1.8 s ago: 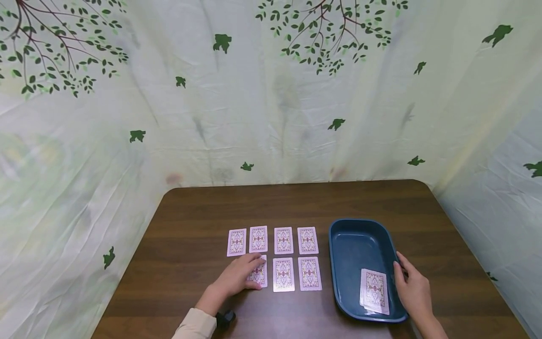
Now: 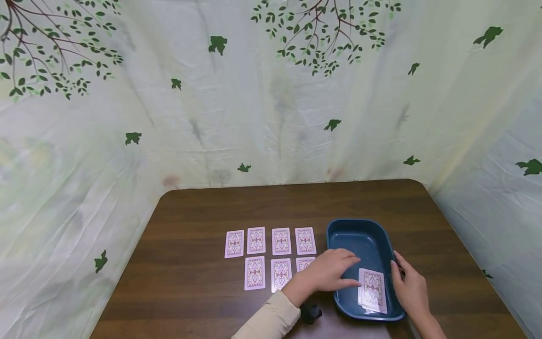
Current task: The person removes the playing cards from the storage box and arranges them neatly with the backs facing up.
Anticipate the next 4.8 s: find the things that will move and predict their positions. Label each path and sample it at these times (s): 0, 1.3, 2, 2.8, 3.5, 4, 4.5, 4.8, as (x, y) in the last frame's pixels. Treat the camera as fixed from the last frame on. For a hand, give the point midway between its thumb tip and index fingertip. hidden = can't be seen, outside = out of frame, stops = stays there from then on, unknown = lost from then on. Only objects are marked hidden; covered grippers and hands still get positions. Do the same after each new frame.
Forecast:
left hand: (352, 272) (369, 286) (371, 289) (372, 290) (374, 294) (374, 295) (371, 286) (365, 284)

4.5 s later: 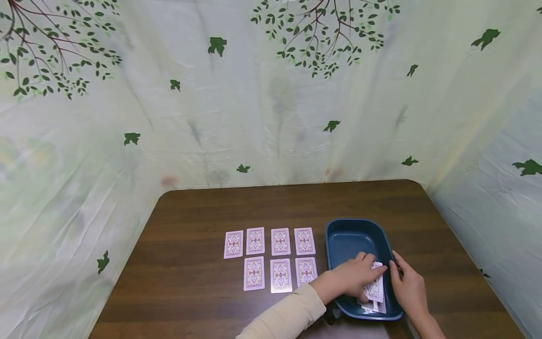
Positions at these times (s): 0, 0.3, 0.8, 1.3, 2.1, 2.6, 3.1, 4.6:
pink-backed playing card: (373, 282) (366, 282) (343, 260) (317, 250) (281, 268) (241, 277) (229, 283) (231, 276)
left hand: (370, 286) (364, 284) (341, 261) (314, 250) (276, 267) (238, 278) (224, 285) (227, 279)

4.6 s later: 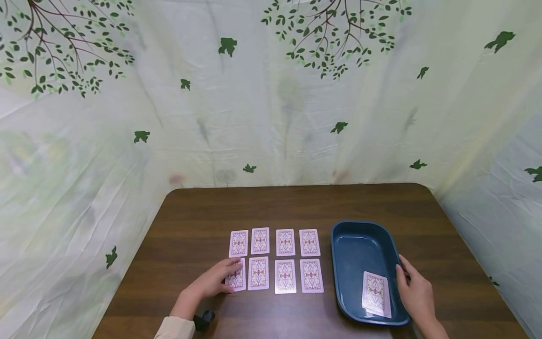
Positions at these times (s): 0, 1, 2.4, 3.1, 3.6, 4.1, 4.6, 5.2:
left hand: (231, 278) (289, 262) (371, 282) (377, 299) (376, 291) stops

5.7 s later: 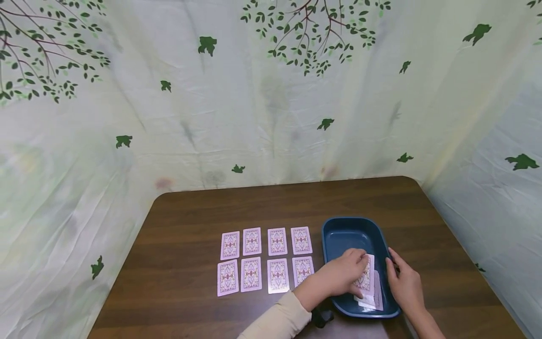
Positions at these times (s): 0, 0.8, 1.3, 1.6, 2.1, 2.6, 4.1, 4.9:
pink-backed playing card: (363, 275) (322, 273) (310, 278) (307, 289) (312, 307) (312, 312) (308, 315) (309, 319)
left hand: (359, 276) (318, 276) (305, 281) (303, 290) (309, 309) (309, 315) (305, 317) (313, 302)

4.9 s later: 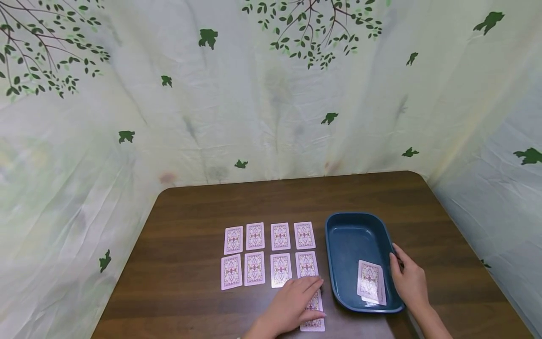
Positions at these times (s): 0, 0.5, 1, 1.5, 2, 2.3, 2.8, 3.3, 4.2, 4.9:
left hand: (316, 297) (335, 285) (351, 279) (361, 278) (363, 283) (365, 285) (369, 286) (370, 286) (367, 286) (364, 280)

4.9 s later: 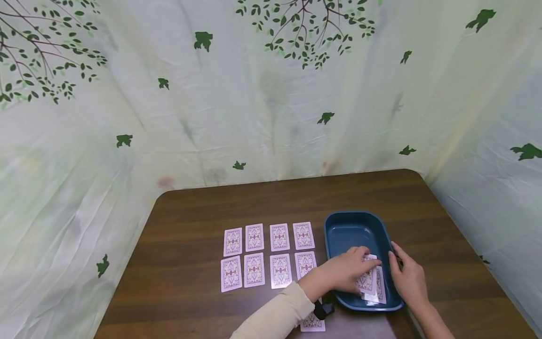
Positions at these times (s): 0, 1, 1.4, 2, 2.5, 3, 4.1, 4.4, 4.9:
pink-backed playing card: (366, 275) (328, 259) (306, 266) (285, 294) (283, 306) stops
left hand: (363, 278) (326, 263) (304, 270) (283, 296) (279, 308) (280, 312) (280, 317) stops

